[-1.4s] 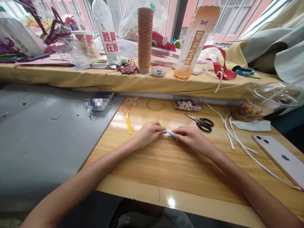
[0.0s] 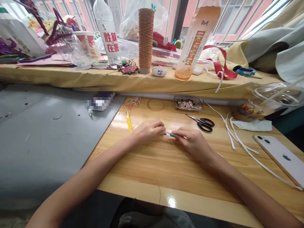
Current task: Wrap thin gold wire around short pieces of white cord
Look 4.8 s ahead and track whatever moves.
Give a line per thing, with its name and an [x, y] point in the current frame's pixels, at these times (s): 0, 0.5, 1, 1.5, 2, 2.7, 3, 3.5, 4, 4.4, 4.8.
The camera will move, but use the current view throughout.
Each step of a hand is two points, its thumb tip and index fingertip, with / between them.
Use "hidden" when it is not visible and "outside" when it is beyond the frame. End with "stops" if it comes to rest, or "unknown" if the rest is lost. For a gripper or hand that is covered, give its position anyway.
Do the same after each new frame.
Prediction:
short white cord pieces: [169, 134] [169, 133] [168, 134] [169, 134] [168, 134] [173, 133] [174, 132] [175, 130] [182, 124] [187, 130] [186, 121]
thin gold wire strand: hidden hidden hidden hidden hidden hidden [161, 102] [160, 79] [177, 65] [193, 109] [185, 116]
left hand: [165, 132]/[165, 131] [167, 134]/[165, 132] [165, 134]/[166, 132] [164, 135]/[166, 133] [162, 132]/[167, 133] [162, 110]/[161, 109] [162, 101]/[163, 102] [160, 66]/[164, 58] [180, 27]/[179, 33] [191, 102]/[192, 104] [145, 146]/[143, 143]
right hand: [174, 135]/[169, 137] [174, 136]/[168, 134] [172, 134]/[168, 137] [174, 132]/[169, 135] [172, 136]/[167, 137] [172, 130]/[170, 133] [173, 130]/[170, 132] [173, 128]/[170, 131] [181, 122]/[177, 123] [185, 127]/[181, 132] [184, 119]/[180, 120]

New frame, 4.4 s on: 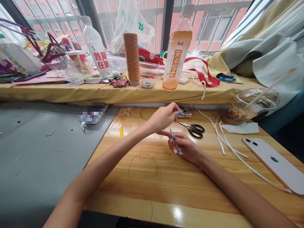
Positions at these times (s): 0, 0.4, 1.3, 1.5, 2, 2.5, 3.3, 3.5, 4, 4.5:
short white cord pieces: [174, 140] [175, 130] [172, 132] [171, 132] [171, 132] [169, 134] [170, 134] [169, 134] [165, 138] [171, 134]
thin gold wire strand: [143, 170] [143, 170] [148, 170] [147, 170] [148, 170] [148, 113] hidden hidden hidden hidden
thin gold wire strand: [179, 118] [173, 125] [171, 124] [170, 124] [169, 124] [168, 126] [168, 126] [168, 126] [165, 130] [170, 124]
left hand: [177, 112]/[178, 114] [137, 158]/[134, 154] [138, 159]/[137, 164] [138, 158]/[135, 163] [134, 165]/[135, 170] [144, 110]/[140, 112] [179, 219]/[177, 179] [170, 211]/[172, 180] [149, 141]/[151, 137] [171, 127]/[171, 129]
right hand: [172, 138]/[169, 141] [172, 128]/[169, 129] [170, 130]/[166, 132] [170, 130]/[166, 133] [169, 130]/[165, 133] [168, 131]/[164, 134] [167, 131]/[164, 134] [167, 132]/[164, 135] [163, 135]/[161, 139] [169, 132]/[168, 136]

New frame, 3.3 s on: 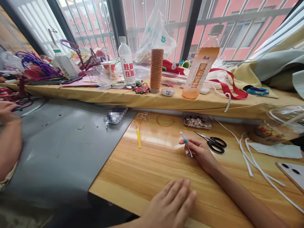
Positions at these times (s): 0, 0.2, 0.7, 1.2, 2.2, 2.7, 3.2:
left hand: outside/[194, 192] [185, 224]/[188, 192] [166, 148]/[167, 144] [189, 137]/[189, 139] [185, 137]/[187, 137] [185, 140]/[191, 135] [181, 138]/[182, 140]
right hand: [184, 140]/[180, 143] [184, 142]/[180, 144] [180, 144]/[177, 147] [187, 142]/[184, 146] [188, 139]/[184, 138] [191, 137]/[188, 141] [190, 139]/[186, 142]

